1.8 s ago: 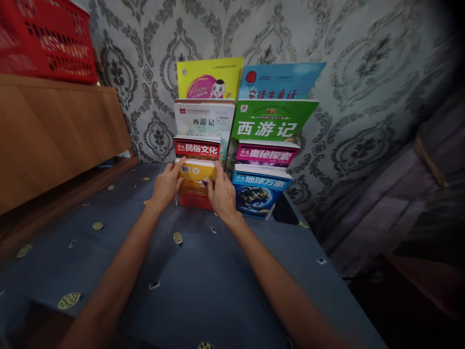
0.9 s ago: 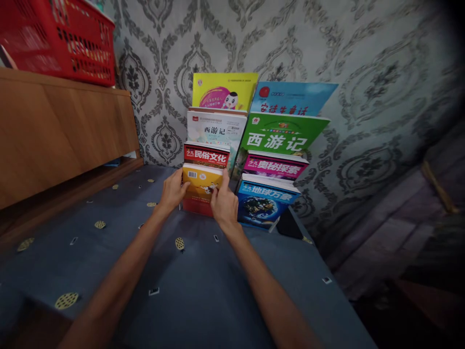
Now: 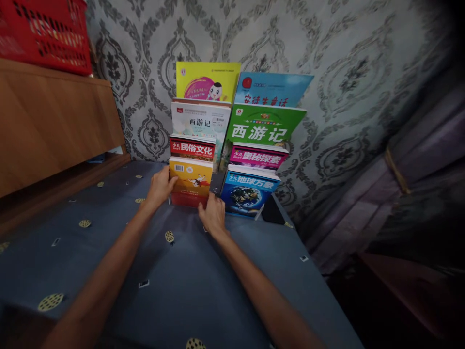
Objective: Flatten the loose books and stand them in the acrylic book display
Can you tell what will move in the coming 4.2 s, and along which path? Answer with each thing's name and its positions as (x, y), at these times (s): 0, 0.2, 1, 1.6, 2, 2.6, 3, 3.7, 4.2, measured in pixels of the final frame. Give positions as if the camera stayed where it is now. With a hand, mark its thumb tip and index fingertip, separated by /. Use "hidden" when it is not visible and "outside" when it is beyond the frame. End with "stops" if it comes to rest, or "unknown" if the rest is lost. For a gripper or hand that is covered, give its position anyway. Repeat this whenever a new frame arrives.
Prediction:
left hand: (174, 177)/(173, 173) (175, 177)/(173, 173) (181, 177)/(185, 159) (181, 178)/(186, 158) (181, 177)/(186, 159) (179, 176)/(170, 155) (177, 175)/(175, 168) (176, 176)/(176, 166) (173, 185)/(174, 176)
right hand: (202, 203)/(205, 197) (202, 203)/(206, 196) (200, 191)/(211, 173) (204, 188)/(208, 170) (202, 188)/(208, 169) (199, 180)/(209, 157) (200, 177)/(206, 159) (197, 175)/(206, 160) (196, 195)/(210, 179)

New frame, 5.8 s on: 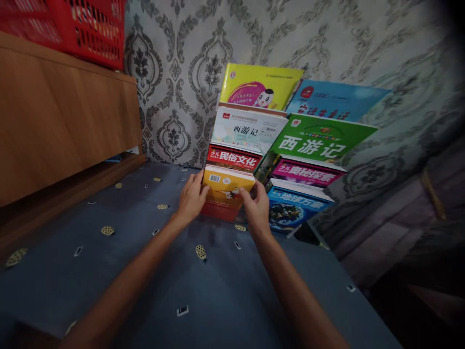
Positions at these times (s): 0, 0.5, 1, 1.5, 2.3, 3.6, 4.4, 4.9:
left hand: (205, 186)/(206, 168) (204, 187)/(208, 169) (205, 187)/(206, 169) (211, 175)/(203, 157) (192, 160)/(194, 154) (201, 185)/(209, 181) (242, 167)/(243, 148) (243, 236)/(255, 229)
right hand: (240, 187)/(246, 175) (241, 187)/(245, 175) (240, 187)/(245, 175) (244, 173)/(257, 154) (242, 181)/(261, 162) (230, 214)/(240, 198) (251, 260)/(244, 239) (292, 261)/(276, 252)

